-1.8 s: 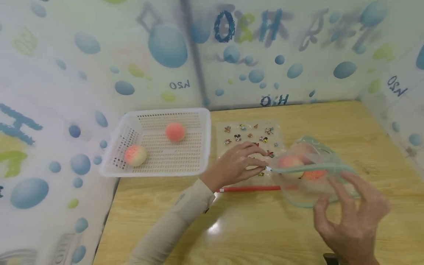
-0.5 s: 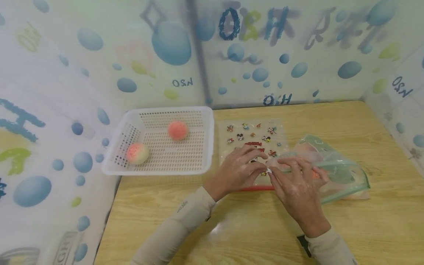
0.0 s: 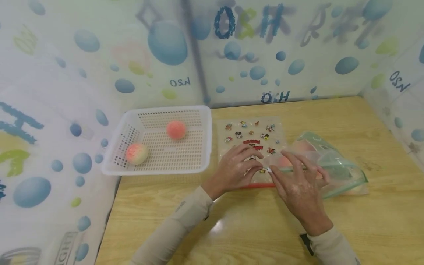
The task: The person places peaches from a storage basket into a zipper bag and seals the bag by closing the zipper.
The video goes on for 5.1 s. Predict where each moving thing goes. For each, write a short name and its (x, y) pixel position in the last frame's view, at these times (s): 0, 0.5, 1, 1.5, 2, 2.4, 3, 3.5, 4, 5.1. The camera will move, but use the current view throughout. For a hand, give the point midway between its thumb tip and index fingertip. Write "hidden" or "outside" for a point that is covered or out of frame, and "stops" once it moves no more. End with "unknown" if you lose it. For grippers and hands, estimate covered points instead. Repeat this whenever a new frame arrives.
clear zipper bag with green cartoon print and green zip: (322, 164) (323, 163) (321, 162) (321, 163) (321, 162) (319, 161) (318, 161) (318, 159) (313, 158) (304, 161)
left hand: (258, 167) (261, 167) (263, 166) (261, 167) (257, 165) (256, 164) (252, 164) (250, 162) (246, 161) (241, 160)
right hand: (267, 170) (271, 170) (268, 169) (271, 170) (273, 171) (273, 171) (278, 172) (280, 173) (281, 173) (288, 172)

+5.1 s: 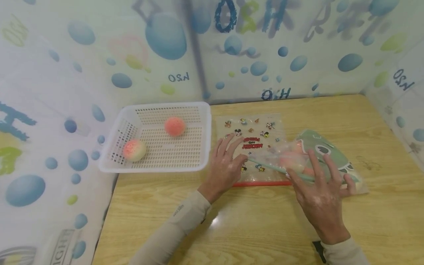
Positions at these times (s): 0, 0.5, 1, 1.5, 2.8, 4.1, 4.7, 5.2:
clear zipper bag with green cartoon print and green zip: (305, 160) (307, 161) (305, 160) (303, 159) (306, 162) (299, 173) (298, 177) (304, 175)
left hand: (241, 158) (238, 158) (236, 158) (235, 156) (234, 156) (229, 152) (231, 162) (230, 162)
right hand: (289, 172) (293, 173) (298, 174) (299, 176) (324, 179) (279, 222) (277, 175) (285, 174)

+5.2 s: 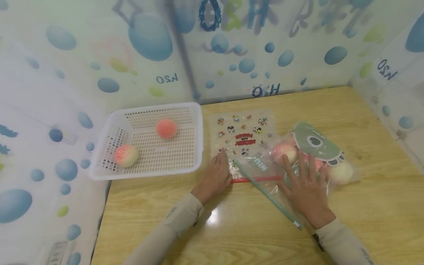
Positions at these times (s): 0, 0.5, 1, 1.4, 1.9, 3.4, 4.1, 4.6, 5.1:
clear zipper bag with green cartoon print and green zip: (296, 169) (309, 162) (318, 157) (318, 160) hidden (318, 128) (322, 131) stops
left hand: (223, 160) (223, 159) (223, 159) (223, 158) (224, 157) (229, 176) (233, 176) (234, 170) (234, 166)
right hand: (277, 169) (296, 163) (312, 164) (300, 188) unknown

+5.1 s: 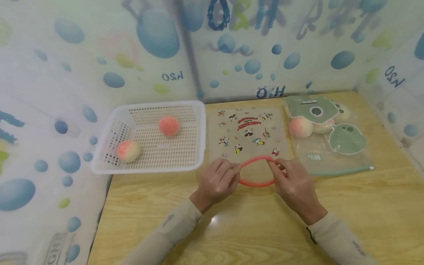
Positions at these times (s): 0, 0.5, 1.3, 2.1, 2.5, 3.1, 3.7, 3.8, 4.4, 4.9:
left hand: (234, 166) (222, 157) (224, 152) (224, 153) (225, 153) (200, 142) (181, 129) (179, 129) (169, 127) (172, 131)
right hand: (270, 165) (274, 163) (277, 158) (272, 157) stops

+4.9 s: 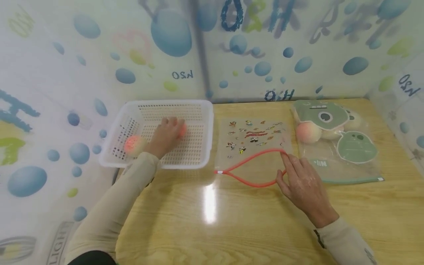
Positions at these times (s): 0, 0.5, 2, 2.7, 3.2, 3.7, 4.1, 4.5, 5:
clear Mickey-print zipper bag with red zip: (254, 146) (256, 140) (257, 136) (257, 137) (257, 137) (256, 138) stops
mostly pink peach: (179, 130) (183, 139) (191, 144) (196, 146) (207, 157) (225, 167) (242, 175) (249, 175) (253, 156)
left hand: (179, 129) (185, 138) (190, 144) (194, 148) (205, 160) (221, 172) (236, 178) (244, 177) (245, 173)

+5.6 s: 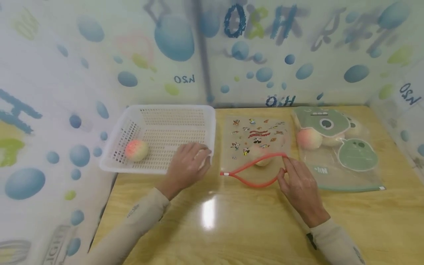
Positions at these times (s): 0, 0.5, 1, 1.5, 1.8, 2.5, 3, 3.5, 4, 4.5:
pale yellow and pink peach: (136, 151) (139, 148) (138, 149) (148, 153) (154, 153) (175, 154) (190, 148) (203, 149) (217, 160) (243, 188)
left hand: (203, 152) (138, 140) (136, 145) (145, 151) (154, 152) (173, 152) (186, 149) (199, 152) (213, 165) (238, 192)

